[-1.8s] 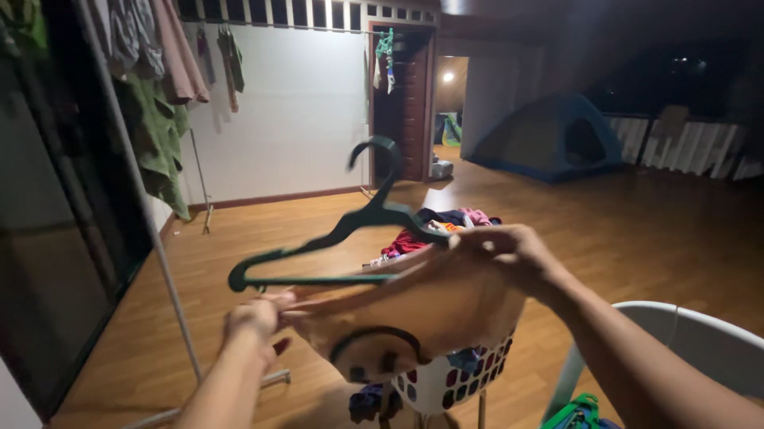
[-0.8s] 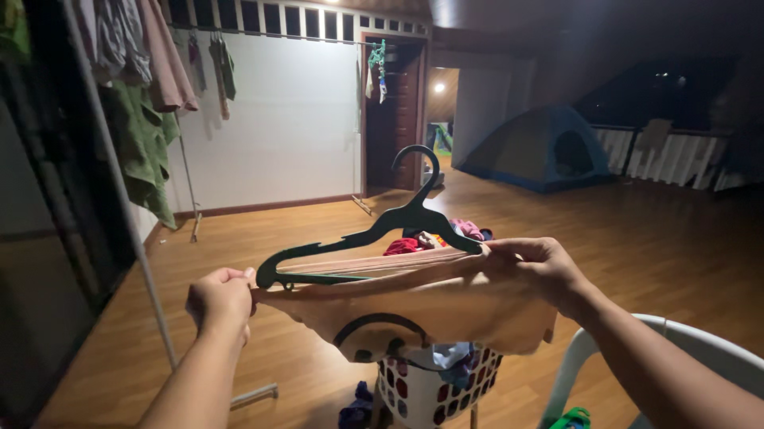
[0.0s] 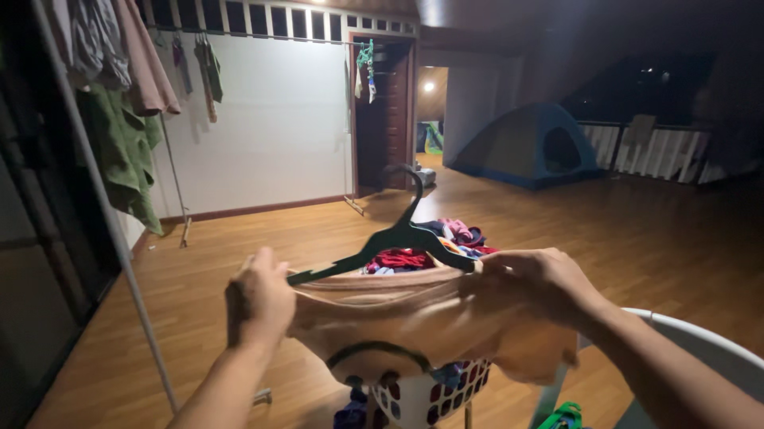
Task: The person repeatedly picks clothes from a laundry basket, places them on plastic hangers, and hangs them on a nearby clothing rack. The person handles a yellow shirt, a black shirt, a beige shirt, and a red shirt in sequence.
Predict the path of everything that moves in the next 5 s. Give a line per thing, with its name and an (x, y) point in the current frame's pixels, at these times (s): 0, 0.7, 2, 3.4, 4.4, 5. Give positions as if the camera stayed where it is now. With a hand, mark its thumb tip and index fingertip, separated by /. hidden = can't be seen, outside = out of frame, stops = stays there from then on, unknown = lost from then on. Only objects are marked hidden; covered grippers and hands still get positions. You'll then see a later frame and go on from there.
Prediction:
beige smiley-face T-shirt: (412, 334) (439, 275) (421, 324) (423, 313) (371, 391) (413, 397)
dark green plastic hanger: (400, 241) (460, 178) (443, 224) (468, 217) (407, 337) (417, 308)
left hand: (277, 260)/(270, 269) (295, 251)/(308, 243) (314, 298)/(333, 303) (243, 269)/(255, 276) (273, 273)/(280, 270) (302, 336)/(314, 329)
right hand: (495, 280)/(488, 264) (483, 217)/(478, 219) (475, 255)/(470, 243) (505, 242)/(498, 244) (450, 242)/(447, 249) (447, 319)/(444, 327)

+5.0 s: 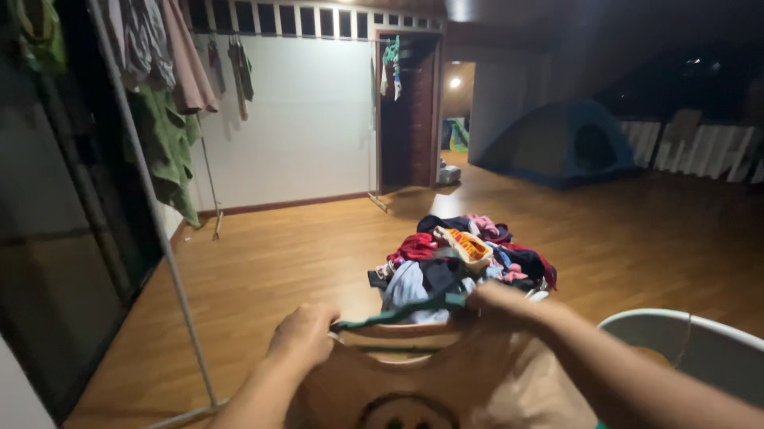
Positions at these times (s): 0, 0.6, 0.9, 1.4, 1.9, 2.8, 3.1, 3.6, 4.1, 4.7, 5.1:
beige smiley-face T-shirt: (430, 393) (406, 421) (380, 274) (377, 367) (394, 312) (407, 341) (407, 352) (387, 348) (367, 344) (382, 322) (388, 323)
dark green plastic hanger: (436, 305) (415, 300) (429, 217) (402, 268) (413, 178) (408, 204) (426, 203) (396, 213) (357, 196) (347, 176) (387, 172)
left hand: (322, 329)/(334, 322) (318, 328)/(331, 318) (256, 234)/(274, 222) (291, 291)/(310, 286) (225, 274)/(239, 270) (295, 320)/(301, 325) (199, 274)/(199, 274) (296, 256)/(315, 248) (259, 252)/(278, 246) (255, 247)/(280, 230) (237, 253)/(249, 243)
right hand: (466, 317)/(463, 325) (449, 299)/(446, 307) (444, 213)/(437, 211) (436, 264)/(428, 275) (443, 211)/(437, 213) (434, 220)/(436, 218) (456, 232)/(452, 233) (429, 237)/(420, 221) (489, 218)/(478, 215) (509, 183)/(503, 191) (432, 190)/(426, 187)

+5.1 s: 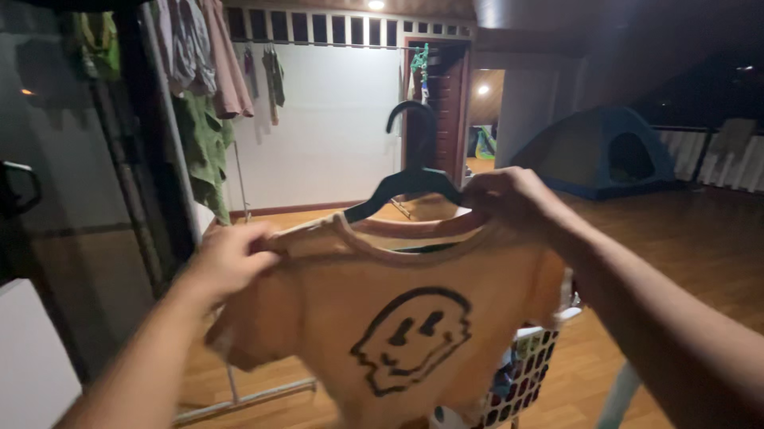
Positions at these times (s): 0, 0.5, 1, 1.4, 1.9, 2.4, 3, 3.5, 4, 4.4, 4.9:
beige smiley-face T-shirt: (412, 331) (398, 344) (372, 328) (378, 330) (356, 289) (347, 296) (364, 271) (395, 263) (404, 270) (394, 260) (423, 269)
dark green plastic hanger: (414, 182) (391, 193) (366, 178) (357, 189) (356, 110) (370, 109) (398, 92) (441, 95) (462, 94) (486, 97) (432, 117)
left hand: (269, 257)/(280, 248) (288, 237)/(285, 209) (279, 219)/(289, 208) (279, 234)/(283, 221) (247, 285)/(216, 266) (231, 354)/(237, 349) (245, 422)/(245, 420) (202, 384)/(206, 385) (203, 388)/(209, 382) (171, 379)/(181, 368) (242, 372)/(243, 367)
right hand: (458, 202)/(452, 198) (447, 208)/(442, 204) (488, 216)/(489, 212) (490, 233)/(482, 229) (498, 176)/(485, 185) (511, 165)/(495, 172) (521, 158)/(506, 167) (566, 163)/(552, 173) (583, 161)/(571, 170) (598, 175)/(583, 185) (571, 175)/(552, 181)

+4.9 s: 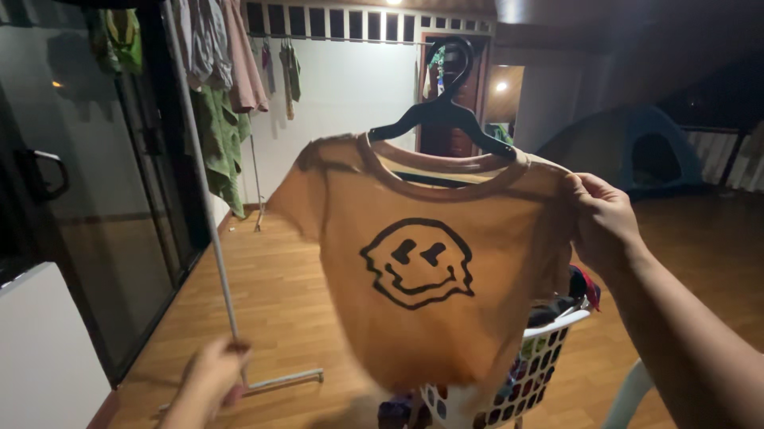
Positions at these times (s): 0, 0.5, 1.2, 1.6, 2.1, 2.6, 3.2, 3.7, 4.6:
beige smiley-face T-shirt: (424, 262) (422, 283) (360, 299) (254, 273) (127, 122) outside outside outside hidden
dark green plastic hanger: (439, 114) (439, 113) (346, 133) (236, 98) outside outside outside hidden hidden
left hand: (246, 354)/(248, 350) (331, 285)/(326, 276) (178, 236)/(153, 221) (72, 199)/(38, 185) outside outside outside outside (305, 239)/(314, 221)
right hand: (574, 175)/(555, 181) (592, 173)/(576, 180) (500, 175)/(481, 181) (394, 164)/(384, 164) outside outside outside outside (391, 270)/(396, 261)

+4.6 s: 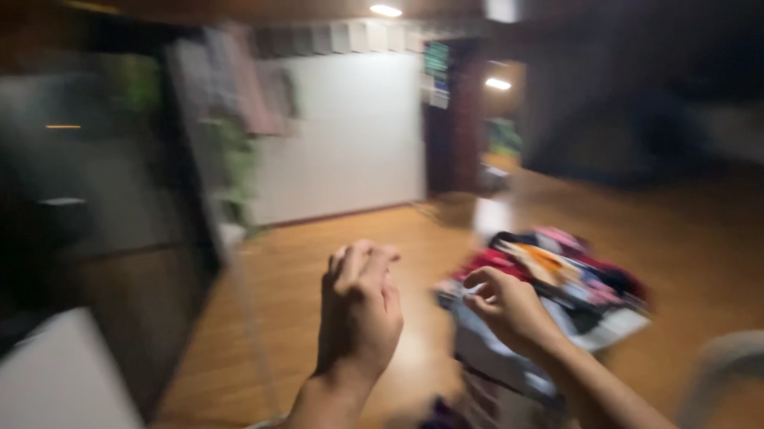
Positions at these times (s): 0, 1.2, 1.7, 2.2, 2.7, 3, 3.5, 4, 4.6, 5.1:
bright green plastic hanger: hidden outside outside outside outside outside outside (690, 317) (474, 249) (489, 245)
cream underwear with orange waistband: hidden (540, 269) (540, 269) (540, 269) (540, 269) (540, 269) (540, 269) (540, 269) (551, 280) (585, 271)
left hand: (382, 278)/(392, 257) outside outside outside outside outside outside (664, 353)/(649, 339) (485, 256)/(484, 261) (496, 257)/(495, 254)
right hand: (467, 297)/(470, 285) outside outside outside outside outside outside outside (567, 275)/(578, 263) (613, 245)/(604, 237)

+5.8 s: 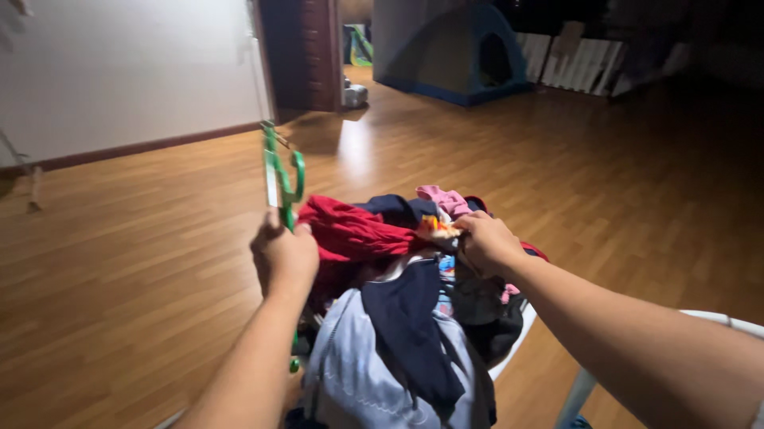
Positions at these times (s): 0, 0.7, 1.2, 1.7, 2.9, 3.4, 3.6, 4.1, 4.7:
bright green plastic hanger: (284, 203) (219, 184) outside outside outside outside outside outside outside
red shirt: (352, 235) (295, 253) (272, 295) outside outside outside outside outside outside
cream underwear with orange waistband: (444, 230) (485, 224) stops
left hand: (300, 224)/(290, 219) (255, 189)/(239, 191) (62, 223)/(43, 234) outside outside outside outside outside/(176, 414) outside
right hand: (462, 237)/(451, 227) (333, 236)/(315, 224) (355, 138)/(351, 153) outside outside outside outside outside/(412, 368) (448, 396)/outside

